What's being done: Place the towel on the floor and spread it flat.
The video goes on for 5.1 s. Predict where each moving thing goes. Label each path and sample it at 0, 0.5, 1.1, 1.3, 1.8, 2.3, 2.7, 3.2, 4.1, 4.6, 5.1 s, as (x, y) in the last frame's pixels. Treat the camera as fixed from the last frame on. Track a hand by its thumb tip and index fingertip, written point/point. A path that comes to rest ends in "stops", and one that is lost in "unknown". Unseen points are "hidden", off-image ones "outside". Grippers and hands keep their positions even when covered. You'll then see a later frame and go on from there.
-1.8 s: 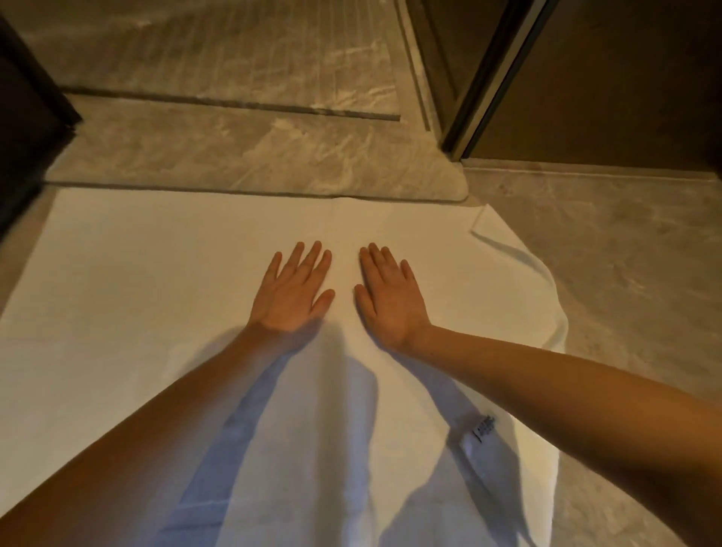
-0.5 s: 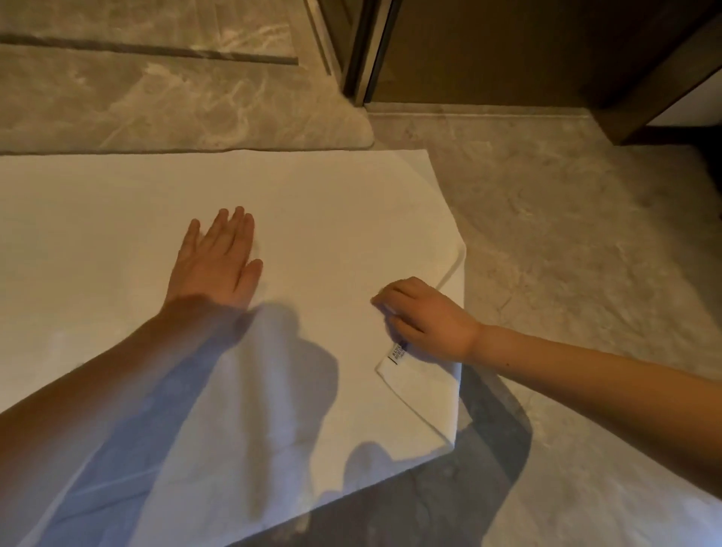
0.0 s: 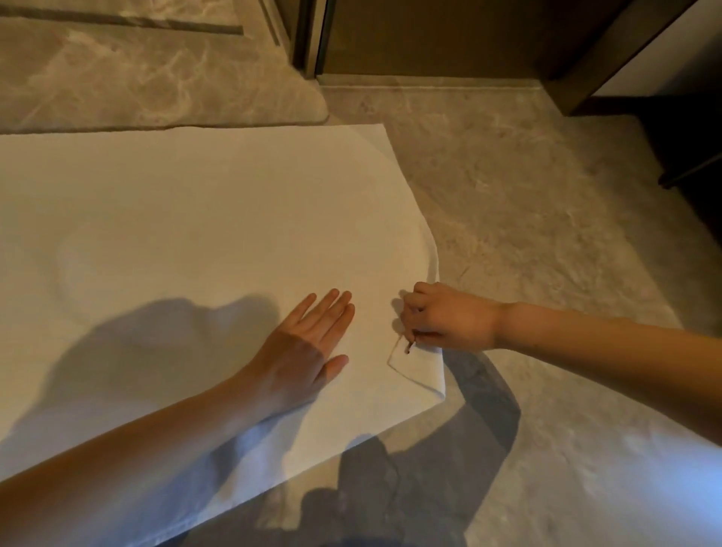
white towel: (141, 288) (142, 300) (176, 309) (166, 304) (140, 282) (163, 275) (167, 271) (163, 290) (157, 319) (162, 317) (147, 344)
left hand: (344, 354)/(344, 308) (302, 321)/(298, 282) (12, 266)/outside outside outside outside outside outside outside outside outside
right hand: (410, 337)/(413, 332) (381, 274)/(367, 277) (109, 238)/(87, 192) outside outside (68, 182)/(84, 145) (77, 184)/(84, 144) outside (137, 281)/(167, 234) outside (133, 358)/(171, 301)

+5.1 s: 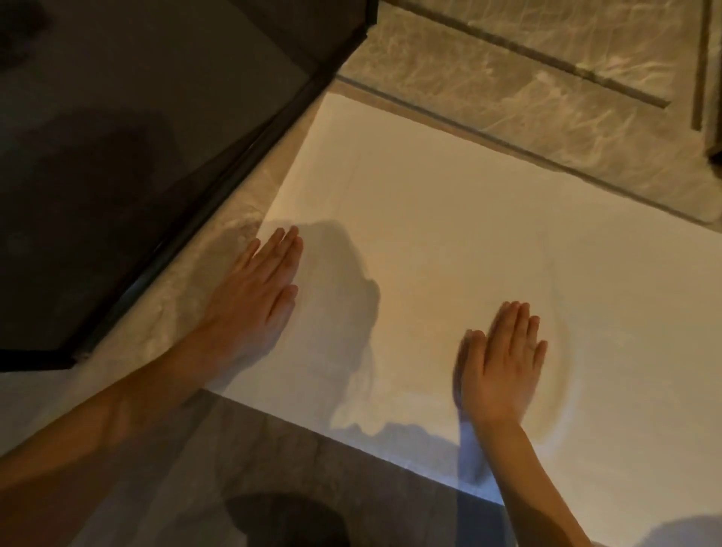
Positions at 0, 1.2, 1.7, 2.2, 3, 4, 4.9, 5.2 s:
white towel: (519, 338) (494, 319) (478, 294) (472, 295) (463, 279) (475, 277) (482, 275) (481, 268)
left hand: (293, 287)/(294, 243) (367, 309)/(371, 266) (487, 291)/(496, 258) (491, 285)/(501, 250) (495, 220)/(503, 191) (493, 216)/(506, 188) (505, 292)/(516, 263) (498, 298)/(512, 268)
right hand: (483, 334)/(517, 308) (456, 338)/(478, 304) (536, 323)/(554, 293) (668, 384)/(694, 364) (660, 291)/(683, 275) (606, 226)/(623, 204) (485, 318)/(503, 292) (574, 385)/(606, 361)

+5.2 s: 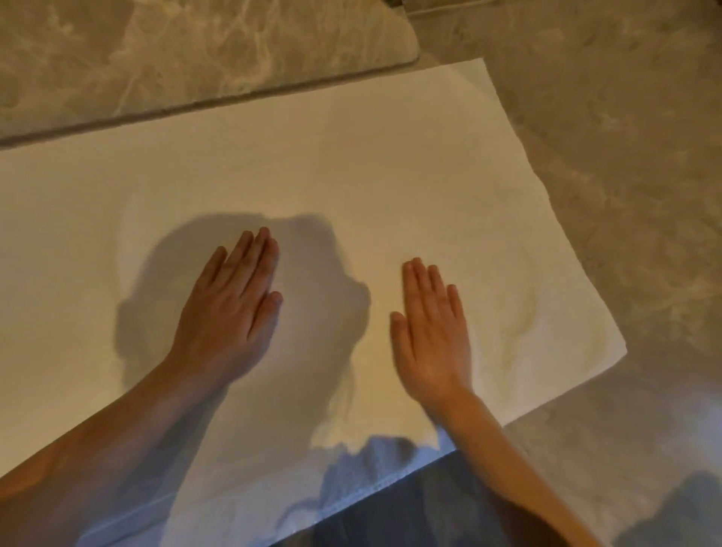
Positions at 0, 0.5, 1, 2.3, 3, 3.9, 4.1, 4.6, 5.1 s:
white towel: (231, 276) (201, 300) (204, 299) (213, 293) (288, 287) (296, 287) (282, 293) (290, 299) (291, 293)
left hand: (274, 291)/(270, 245) (294, 347)/(298, 296) (293, 378)/(303, 325) (304, 272)/(308, 228) (121, 316)/(102, 270) (157, 404)/(143, 352) (119, 417)/(104, 366) (132, 378)/(112, 321) (154, 280)/(134, 234)
right hand: (400, 312)/(412, 266) (522, 305)/(547, 272) (330, 355)/(337, 304) (480, 195)/(486, 164) (282, 250)/(283, 205) (257, 286)/(267, 238) (241, 366)/(233, 317) (290, 320)/(290, 270) (189, 258)/(185, 210)

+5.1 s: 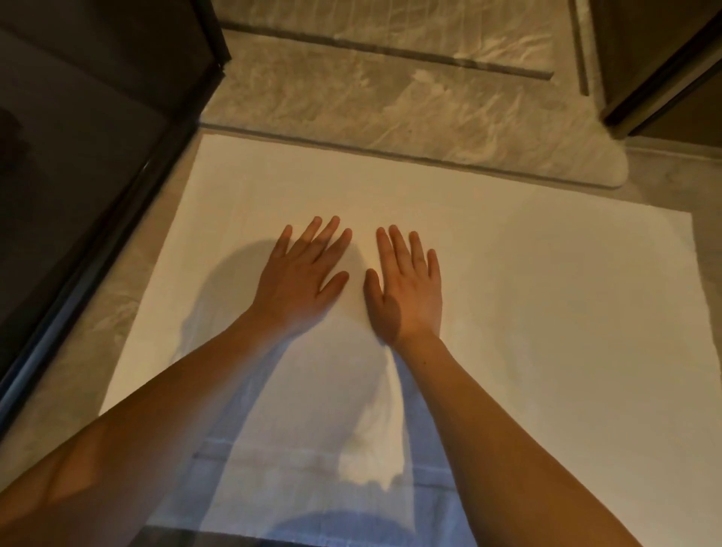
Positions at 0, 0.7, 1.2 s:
white towel: (434, 333) (411, 325) (415, 331)
left hand: (340, 273)/(341, 233) (381, 349)/(392, 305) (402, 373)/(414, 328)
right hand: (374, 269)/(385, 232) (493, 354)/(505, 314) (519, 371)/(539, 335)

